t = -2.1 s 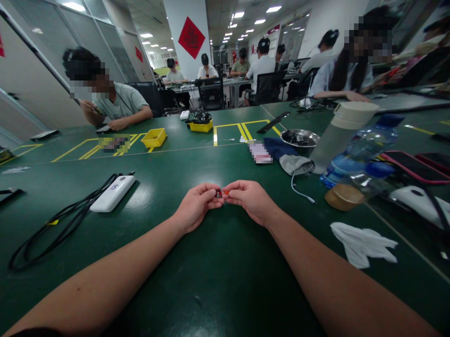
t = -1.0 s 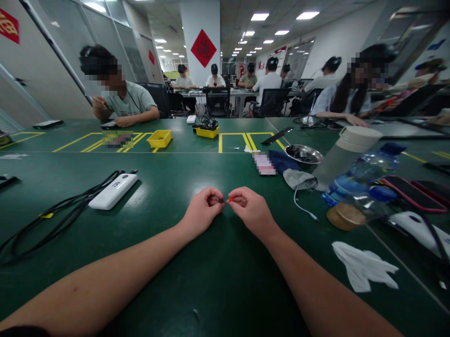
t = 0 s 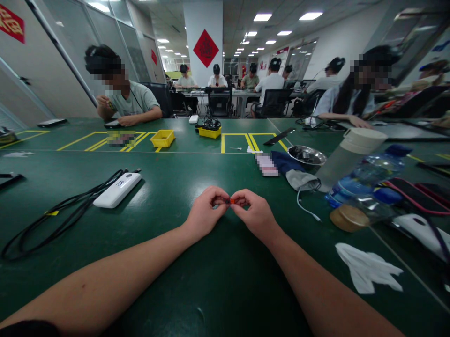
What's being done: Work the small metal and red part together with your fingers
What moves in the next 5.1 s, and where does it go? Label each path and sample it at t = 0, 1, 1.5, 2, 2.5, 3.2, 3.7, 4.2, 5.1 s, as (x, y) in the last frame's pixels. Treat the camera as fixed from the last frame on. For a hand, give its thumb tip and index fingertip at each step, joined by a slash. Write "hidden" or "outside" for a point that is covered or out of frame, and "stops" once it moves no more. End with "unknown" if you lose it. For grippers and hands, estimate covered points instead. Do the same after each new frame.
small red-orange part: (232, 200) (241, 195) (233, 199) (233, 196) (235, 197) (234, 198) (234, 197) (238, 192) (237, 194)
right hand: (233, 205)/(230, 200) (237, 201)/(240, 194) (233, 204)/(233, 199) (234, 202)/(230, 197) (233, 204)/(230, 199) (234, 202)/(231, 197) (236, 198)/(234, 194) (241, 196)/(239, 189) (238, 200)/(237, 192)

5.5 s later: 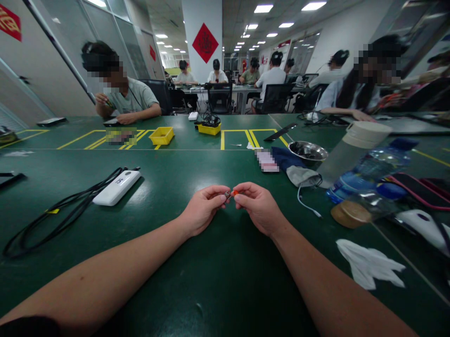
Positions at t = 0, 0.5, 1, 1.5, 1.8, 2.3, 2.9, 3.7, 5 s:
small red-orange part: (235, 192) (235, 192) (236, 193) (235, 193) (235, 193) (233, 195) (229, 207) (234, 201) hidden
left hand: (228, 197)/(229, 191) (227, 196)/(227, 192) (225, 195)/(226, 190) (226, 195)/(225, 190) (226, 195)/(225, 190) (227, 196)/(228, 193) (228, 200)/(232, 187) (224, 195)/(232, 191) (216, 200)/(215, 199)
right hand: (235, 198)/(234, 191) (235, 199)/(236, 191) (234, 199)/(236, 192) (234, 200)/(235, 193) (234, 199)/(235, 192) (233, 201)/(234, 195) (225, 213)/(225, 198) (232, 204)/(228, 196) (233, 199)/(229, 196)

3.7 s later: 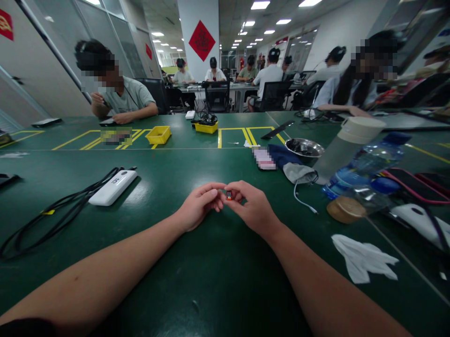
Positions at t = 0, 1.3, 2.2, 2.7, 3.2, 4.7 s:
small metal part: (229, 194) hidden hidden (222, 194) (219, 200) (221, 199)
left hand: (219, 192)/(227, 189) (212, 198)/(211, 198) (134, 172)/(150, 173) (216, 186)/(225, 182) (218, 204)/(229, 199) (224, 205)/(226, 190)
right hand: (227, 202)/(223, 193) (229, 197)/(225, 194) (227, 200)/(224, 204) (232, 204)/(225, 199) (232, 209)/(231, 207) (234, 197)/(227, 196)

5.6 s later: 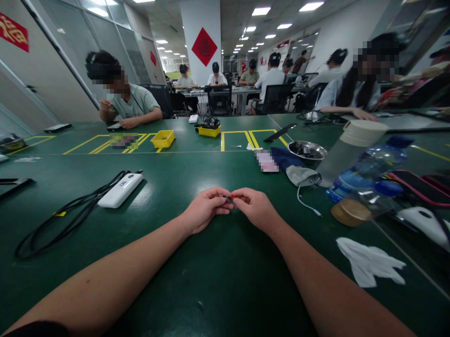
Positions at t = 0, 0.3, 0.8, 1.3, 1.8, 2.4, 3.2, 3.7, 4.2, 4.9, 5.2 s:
right hand: (235, 200)/(228, 196) (234, 201)/(230, 195) (236, 198)/(235, 196) (239, 192)/(235, 194) (239, 195)/(235, 194) (237, 198)/(235, 194) stops

